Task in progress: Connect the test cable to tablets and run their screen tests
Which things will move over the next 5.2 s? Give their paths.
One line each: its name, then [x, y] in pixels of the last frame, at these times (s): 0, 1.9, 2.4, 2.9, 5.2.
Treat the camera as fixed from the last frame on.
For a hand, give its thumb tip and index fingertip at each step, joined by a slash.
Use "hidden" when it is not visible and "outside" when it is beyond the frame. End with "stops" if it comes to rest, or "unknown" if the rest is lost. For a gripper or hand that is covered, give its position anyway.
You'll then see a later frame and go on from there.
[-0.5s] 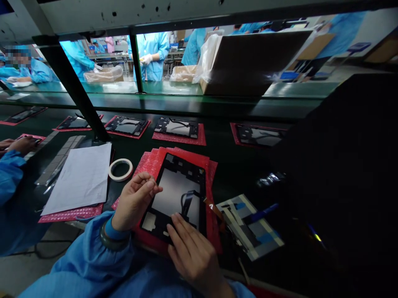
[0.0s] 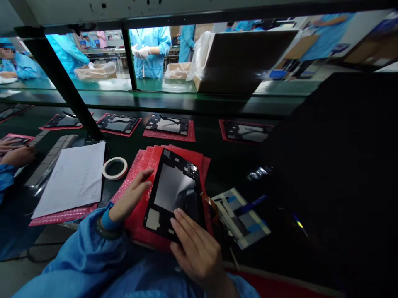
black tablet screen assembly: [176, 195] [176, 170] [180, 174] stops
left hand: [151, 183]/[156, 174] [151, 190]/[172, 203] [149, 187]/[174, 194] [148, 188]/[173, 196] [146, 193]/[173, 198]
right hand: [178, 235]/[169, 218] [222, 209]/[220, 198] [191, 218]/[185, 206] [187, 239]/[183, 215] [187, 211]/[182, 194]

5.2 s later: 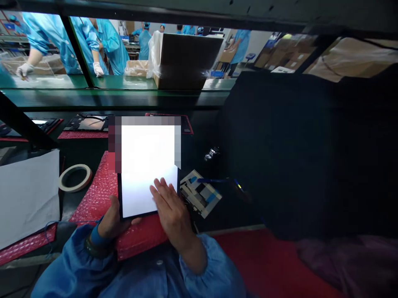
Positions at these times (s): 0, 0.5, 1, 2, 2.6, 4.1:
black tablet screen assembly: [149, 168] [146, 166] [146, 165] [151, 154] [159, 156] [155, 157]
left hand: [113, 194]/[143, 192] [110, 193]/[139, 189] [111, 191]/[141, 190] [111, 183]/[138, 182] [130, 176]/[147, 176] [127, 179]/[141, 182]
right hand: [156, 200]/[148, 185] [178, 227]/[177, 211] [138, 226]/[130, 231] [203, 135]/[201, 140] [205, 141]/[204, 146] [200, 144]/[199, 147]

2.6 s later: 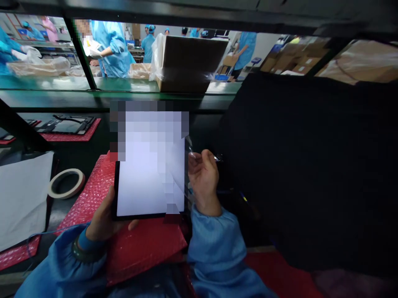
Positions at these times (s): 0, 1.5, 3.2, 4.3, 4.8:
left hand: [118, 187]/[138, 187] [115, 189]/[131, 194] unknown
right hand: [205, 148]/[204, 154] [200, 152]/[199, 155] [199, 153]/[197, 157] [208, 151]/[194, 158] [166, 166]/[150, 158]

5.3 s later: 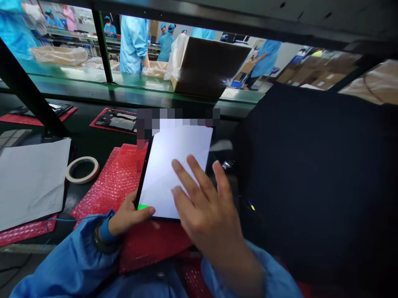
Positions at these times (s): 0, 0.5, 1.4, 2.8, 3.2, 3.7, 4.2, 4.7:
black tablet screen assembly: [176, 169] [168, 162] [172, 170] [174, 181] [166, 169] [164, 165] [164, 161] [156, 165]
left hand: [156, 210]/[158, 198] [152, 206]/[151, 197] [149, 214]/[146, 206] [147, 209]/[155, 209] [151, 201]/[156, 207] [149, 202]/[151, 207] [130, 195]/[153, 198] [118, 190]/[150, 208]
right hand: [176, 193]/[170, 193] [220, 224]/[209, 208] [229, 212]/[206, 198] [226, 220]/[206, 205] [233, 216]/[212, 191] [253, 233]/[211, 192] [143, 243]/[140, 207] [200, 200]/[197, 191]

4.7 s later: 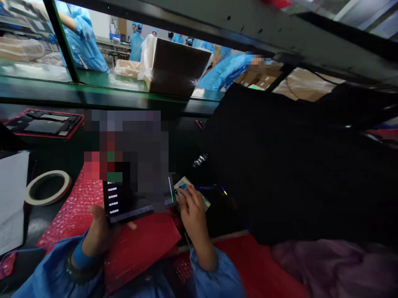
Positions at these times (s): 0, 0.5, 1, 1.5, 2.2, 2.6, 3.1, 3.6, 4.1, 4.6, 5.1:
black tablet screen assembly: [136, 170] [136, 167] [143, 164] [139, 178] [133, 199] stops
blue pen: [208, 187] [208, 187] [208, 187] [208, 187] [208, 187] [208, 187] [208, 187] [203, 185] [184, 222] [198, 215] [199, 164]
orange flat test cable: hidden hidden hidden hidden [175, 222] [176, 225] [177, 227] [175, 202] stops
red bubble-wrap sleeve: [141, 232] [141, 232] [141, 232] [128, 211] [132, 204] stops
left hand: [93, 206]/[133, 215] [94, 200]/[129, 218] [106, 217]/[139, 211] [122, 211]/[128, 196] [140, 215]/[149, 195] [160, 218]/[164, 217] [157, 217]/[160, 220] [145, 200]/[142, 168] [141, 196]/[151, 182] [141, 202]/[146, 187] [141, 202]/[144, 186]
right hand: [181, 196]/[178, 188] [174, 199]/[171, 190] [170, 210]/[159, 194] unknown

